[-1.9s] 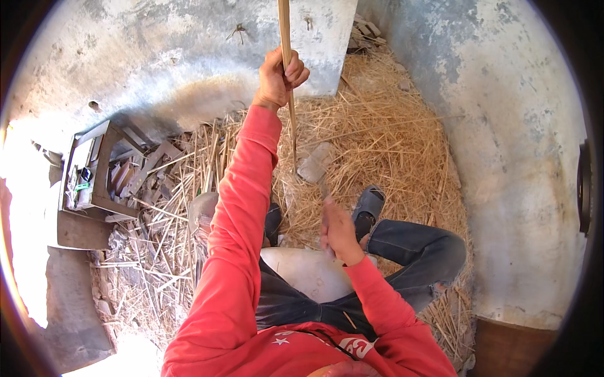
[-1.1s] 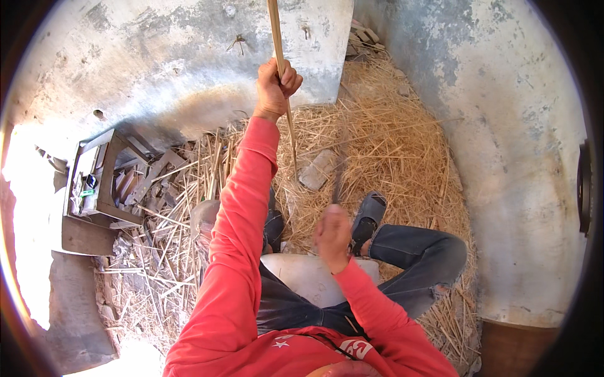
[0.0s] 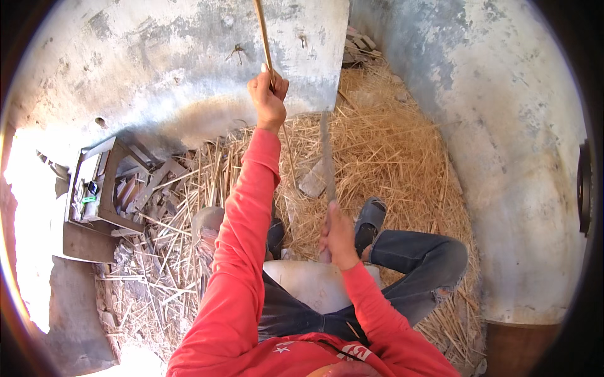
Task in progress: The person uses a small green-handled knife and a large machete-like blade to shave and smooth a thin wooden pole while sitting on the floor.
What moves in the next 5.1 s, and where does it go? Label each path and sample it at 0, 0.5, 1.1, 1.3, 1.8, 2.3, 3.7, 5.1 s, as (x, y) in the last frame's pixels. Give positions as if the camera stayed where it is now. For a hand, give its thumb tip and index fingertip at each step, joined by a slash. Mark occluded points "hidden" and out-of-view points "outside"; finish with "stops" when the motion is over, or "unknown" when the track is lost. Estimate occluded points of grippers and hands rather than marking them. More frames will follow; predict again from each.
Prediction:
thin wooden pole: (273, 82) (278, 89) (267, 92) (267, 93) (268, 93) (263, 94) (248, 96) (234, 115)
large machete blade: (329, 172) (334, 165) (372, 151) (316, 216) (309, 215) (295, 202) (303, 212) (351, 127)
left hand: (260, 64)/(270, 88) (263, 67)/(272, 92) (246, 71)/(260, 101) (246, 72)/(260, 103) (248, 70)/(261, 100) (240, 66)/(255, 95) (224, 69)/(242, 96) (161, 154)/(175, 132)
right hand: (333, 203)/(325, 222) (338, 203)/(329, 222) (352, 202)/(341, 218) (323, 229)/(321, 243) (316, 228)/(313, 244) (313, 223)/(309, 239) (306, 221)/(308, 231) (304, 178)/(309, 179)

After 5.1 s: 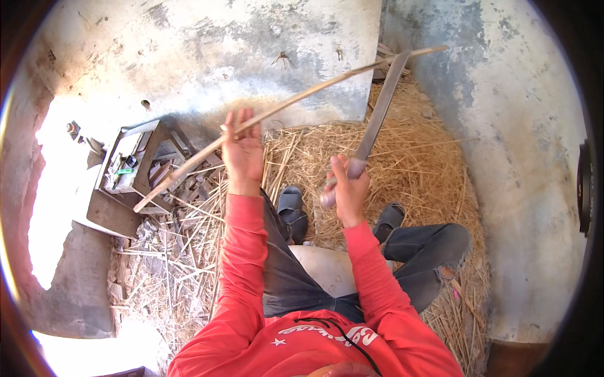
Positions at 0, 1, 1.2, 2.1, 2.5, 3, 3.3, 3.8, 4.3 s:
thin wooden pole: (283, 106) (348, 64) (330, 67) (277, 81) (294, 87) (314, 86) (323, 88) (301, 85) (293, 96)
large machete blade: (376, 123) (401, 71) (395, 72) (362, 156) (336, 177) (359, 180) (360, 168) (390, 124) (378, 123)
left hand: (219, 127)/(233, 112) (339, 59)/(334, 43) (324, 49)/(342, 53) (254, 36)/(269, 48) (272, 39)/(287, 54) (297, 32)/(309, 47) (313, 32)/(320, 48) (284, 31)/(293, 51) (267, 50)/(284, 69)
right hand: (336, 159)/(340, 163) (342, 102)/(349, 102) (335, 113)/(342, 117) (352, 200)/(357, 204) (358, 206)/(349, 229) (371, 198)/(361, 220) (363, 193)/(353, 213) (368, 171)/(357, 194) (378, 157)/(363, 181)

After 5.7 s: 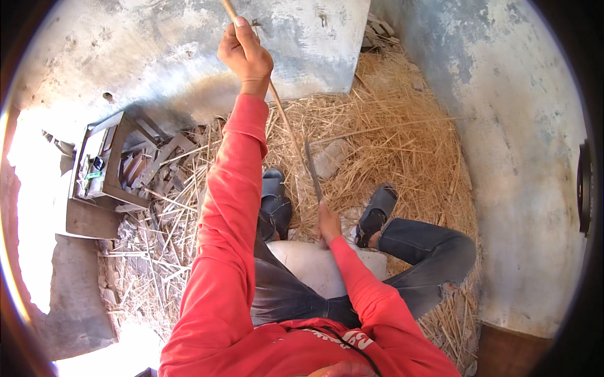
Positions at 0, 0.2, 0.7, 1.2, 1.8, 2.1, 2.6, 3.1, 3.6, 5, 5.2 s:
thin wooden pole: (268, 80) (263, 78) (268, 78) (273, 77) (249, 69) (280, 60) (305, 63) (287, 60) (301, 55) (326, 53) (310, 63)
large machete blade: (315, 181) (338, 121) (362, 102) (351, 100) (317, 164) (335, 155) (330, 180) (349, 149) (382, 123) (335, 187) (357, 140)
left hand: (232, 15)/(248, 36) (228, 19)/(241, 40) (236, 15)/(248, 37) (250, 15)/(260, 35) (187, 2)/(214, 28) outside/(251, 12) outside/(293, 8) outside/(264, 11) outside/(280, 4) outside/(309, 5) outside/(291, 5)
right hand: (323, 199)/(319, 218) (341, 162)/(333, 184) (356, 143)/(341, 160) (348, 151)/(336, 174) (324, 191)/(328, 208) (340, 182)/(339, 199) (332, 193)/(331, 202) (337, 190)/(329, 202) (362, 172)/(344, 186) (335, 202)/(328, 219) (357, 166)/(344, 183)

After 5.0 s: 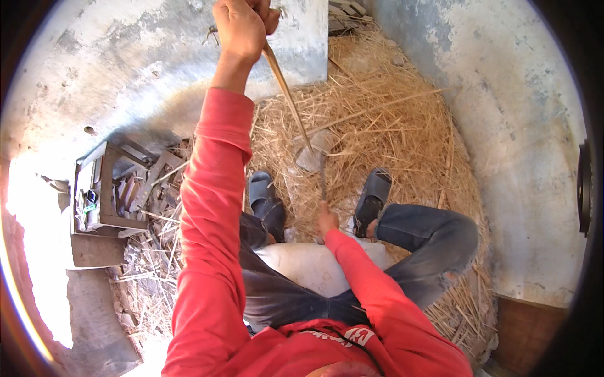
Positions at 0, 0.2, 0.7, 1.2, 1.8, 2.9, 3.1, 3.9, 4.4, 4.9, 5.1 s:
thin wooden pole: (269, 55) (256, 69) (277, 90) (282, 80) (258, 73) (250, 75) (259, 77) (233, 67) (177, 132) (148, 131) (118, 175)
large machete blade: (323, 184) (334, 134) (333, 144) (324, 165) (325, 123) (349, 116) (315, 194) (330, 181) (524, 167) (456, 224) (454, 229)
left hand: outside/(240, 9) outside/(223, 13) outside/(252, 10) outside/(260, 13) outside/(229, 17) (186, 3)/(214, 24) outside/(225, 22) (202, 25)/(228, 38) (146, 114)/(170, 124) (165, 124)/(181, 116) (136, 156)/(153, 139)
right hand: (325, 199)/(321, 217) (337, 161)/(328, 181) (332, 170)/(324, 185) (325, 184)/(324, 201) (324, 162)/(316, 182) (334, 161)/(321, 170) (315, 200)/(317, 205) (329, 198)/(318, 217) (496, 225)/(482, 217) (471, 253)/(462, 256) (455, 239)/(457, 238)

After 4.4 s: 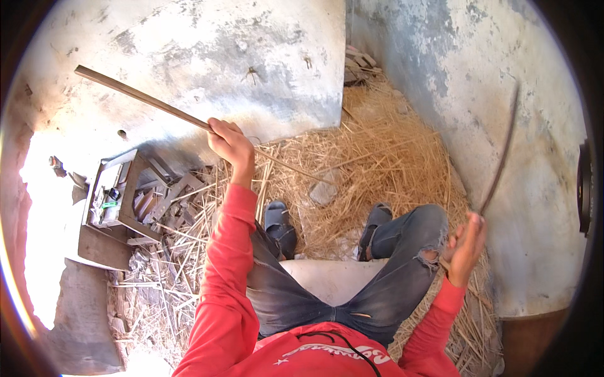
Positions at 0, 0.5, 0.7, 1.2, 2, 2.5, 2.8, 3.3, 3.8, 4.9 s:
thin wooden pole: (231, 139) (212, 130) (185, 153) (324, 182) (372, 190) (386, 189) (355, 199) (330, 196) (334, 195) (290, 154)
large machete blade: (499, 170) (455, 249) (453, 252) (456, 250) (456, 250) (456, 250) (456, 250) (456, 250) (456, 250) hidden
left hand: (210, 119)/(227, 132) (230, 127)/(239, 126) (209, 141)/(220, 135) (246, 211)/(263, 186) (292, 297)/(283, 278) (327, 285)/(331, 274) (315, 283)/(317, 273) (312, 274)/(315, 264) (312, 263)/(317, 255) (279, 165)/(291, 177)
right hand: (479, 216)/(467, 216) (471, 273)/(462, 277) (454, 258)/(456, 260) (372, 186)/(363, 167) (362, 206)/(361, 192) (379, 218)/(384, 200) (412, 245)/(417, 239) (382, 286)/(389, 284) (375, 286)/(380, 287) (337, 150)/(331, 161)

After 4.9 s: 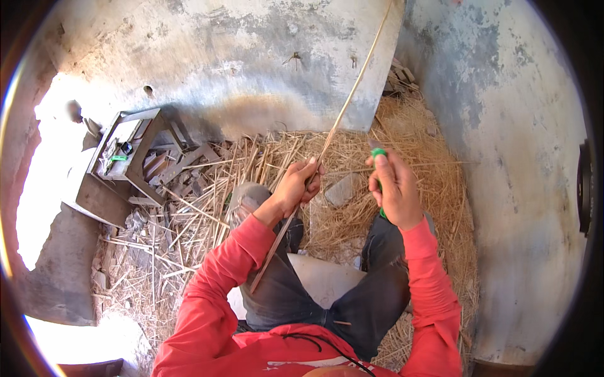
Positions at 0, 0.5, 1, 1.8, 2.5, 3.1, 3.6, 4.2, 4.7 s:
thin wooden pole: (326, 149) (331, 145) (342, 171) (360, 173) (354, 197) (357, 171) (393, 153) (387, 267) (378, 258)
small green-handled knife: (380, 165) (346, 171) (387, 153) (363, 194) (418, 138) (384, 129) (422, 133) (427, 267) (386, 260)
left hand: (312, 157)/(321, 172) (311, 165)/(318, 183) (317, 190)/(322, 208) (330, 213)/(328, 224) (316, 240)/(315, 250) (326, 229)/(327, 226) (336, 224)/(349, 207) (336, 307)/(356, 290) (337, 300)/(352, 286)
right hand: (380, 157)/(369, 167) (343, 171)/(350, 179) (379, 143)/(392, 169) (357, 191)/(370, 201) (409, 136)/(423, 156) (372, 125)/(370, 137) (410, 124)/(406, 134) (419, 252)/(403, 255) (383, 264)/(371, 267)

